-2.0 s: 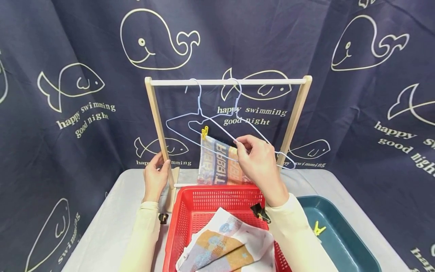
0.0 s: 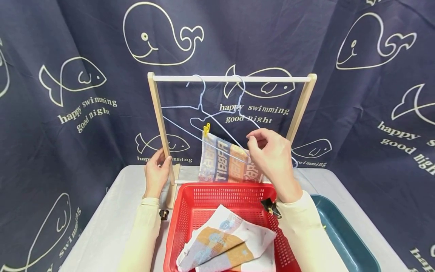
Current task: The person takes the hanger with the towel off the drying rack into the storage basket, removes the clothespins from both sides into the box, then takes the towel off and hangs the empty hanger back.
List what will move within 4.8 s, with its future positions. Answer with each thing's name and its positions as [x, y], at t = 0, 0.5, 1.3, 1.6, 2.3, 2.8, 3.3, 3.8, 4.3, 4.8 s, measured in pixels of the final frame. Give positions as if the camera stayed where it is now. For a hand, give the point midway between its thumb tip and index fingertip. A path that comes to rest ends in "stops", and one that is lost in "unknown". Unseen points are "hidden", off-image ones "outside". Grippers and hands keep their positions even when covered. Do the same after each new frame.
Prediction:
lavender notched hanger: [239, 112] [239, 112] [239, 112] [239, 112] [239, 112] [242, 107] [254, 97] [275, 90] [280, 113] [278, 137]
striped towel with RABBIT lettering: [232, 161] [232, 161] [232, 161] [232, 161] [232, 161] [236, 160] [245, 154] [257, 156] [266, 168] [268, 183]
yellow clothespin: hidden [265, 157] [265, 157] [265, 157] [265, 157] [269, 155] [282, 150] [306, 149] [314, 168] [313, 190]
yellow clothespin: [207, 129] [207, 129] [207, 129] [207, 129] [207, 129] [208, 126] [217, 117] [224, 115] [231, 137] [231, 160]
right hand: [255, 137] [272, 129] [270, 136] [270, 137] [270, 137] [275, 132] [290, 124] [315, 120] [322, 143] [319, 165]

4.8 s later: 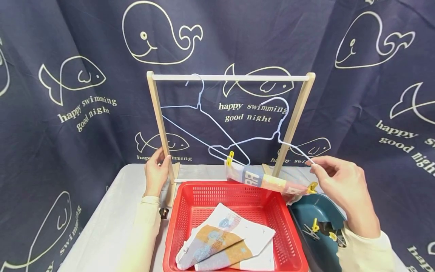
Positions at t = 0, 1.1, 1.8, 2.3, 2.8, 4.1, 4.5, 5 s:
lavender notched hanger: [277, 136] [273, 162] [274, 154] [272, 146] [274, 131] [260, 137] [257, 137] [252, 138]
striped towel with RABBIT lettering: [266, 181] [267, 193] [266, 185] [262, 180] [254, 176] [241, 216] [240, 215] [237, 213]
yellow clothespin: [311, 188] [312, 211] [313, 199] [311, 189] [311, 179] [301, 186] [297, 185] [291, 184]
yellow clothespin: [230, 159] [228, 187] [225, 174] [219, 166] [212, 156] [194, 185] [193, 184] [192, 181]
left hand: [171, 151] [171, 151] [171, 151] [171, 151] [171, 151] [171, 150] [172, 150] [162, 148]
right hand: [318, 164] [313, 187] [316, 179] [317, 171] [319, 160] [304, 163] [299, 163] [293, 163]

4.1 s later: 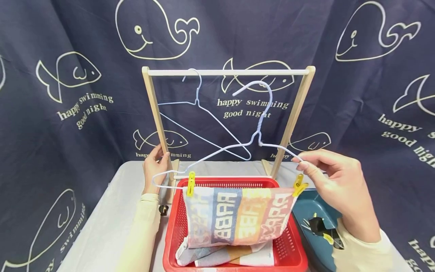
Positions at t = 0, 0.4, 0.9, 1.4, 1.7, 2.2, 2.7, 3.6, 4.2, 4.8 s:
lavender notched hanger: [258, 135] [254, 135] [250, 136] [244, 142] [241, 145] [236, 149] [235, 149] [234, 150] [226, 144] [225, 143]
striped towel with RABBIT lettering: [238, 216] [236, 215] [234, 213] [232, 213] [231, 212] [229, 214] [229, 214] [228, 212] [227, 208] [227, 205]
yellow clothespin: [299, 186] [295, 185] [289, 183] [283, 185] [280, 186] [275, 189] [274, 189] [271, 185] [265, 174] [262, 167]
left hand: [169, 148] [169, 148] [160, 146] [149, 140] [158, 143] [200, 155] [212, 162] [210, 163] [204, 160] [202, 160]
right hand: [303, 163] [298, 162] [292, 162] [285, 165] [281, 167] [277, 170] [274, 169] [274, 168] [276, 172] [266, 170]

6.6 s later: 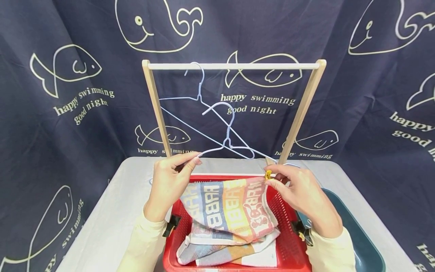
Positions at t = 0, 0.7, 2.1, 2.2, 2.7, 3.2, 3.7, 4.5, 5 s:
yellow clothespin: [268, 175] [269, 175] [271, 175] [271, 175] [271, 175] [272, 176] [272, 178] [279, 178] [279, 181]
right hand: [272, 178] [274, 178] [275, 177] [275, 177] [277, 177] [278, 176] [280, 176] [283, 179] [281, 184]

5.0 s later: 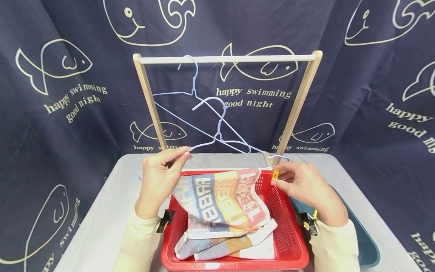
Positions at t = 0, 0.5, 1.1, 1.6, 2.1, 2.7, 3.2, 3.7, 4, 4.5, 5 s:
yellow clothespin: [275, 176] [274, 183] [272, 189] [283, 185] [308, 185] [312, 185] [309, 183] [304, 201] [299, 203] stops
right hand: [278, 178] [276, 185] [276, 191] [285, 187] [311, 185] [316, 186] [313, 184] [314, 195] [313, 194] [314, 189] [307, 170]

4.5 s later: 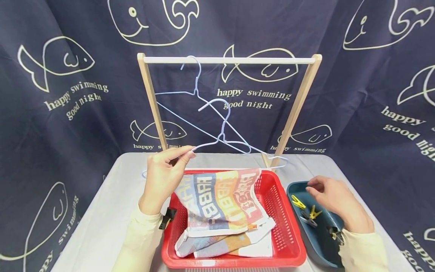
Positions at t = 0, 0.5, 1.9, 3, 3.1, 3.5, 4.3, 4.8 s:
lavender notched hanger: [222, 136] [222, 136] [227, 141] [230, 140] [232, 139] [242, 133] [253, 127] [250, 127]
striped towel with RABBIT lettering: [220, 200] [220, 201] [223, 202] [228, 202] [228, 202] [232, 200] [236, 196] [236, 195]
yellow clothespin: hidden hidden hidden hidden hidden [192, 166] [201, 158] [201, 157]
left hand: [197, 152] [197, 152] [203, 155] [206, 154] [204, 154] [196, 151] [203, 157] [206, 158]
right hand: [312, 189] [306, 170] [270, 159] [275, 161] [277, 160] [285, 157] [296, 153] [294, 155]

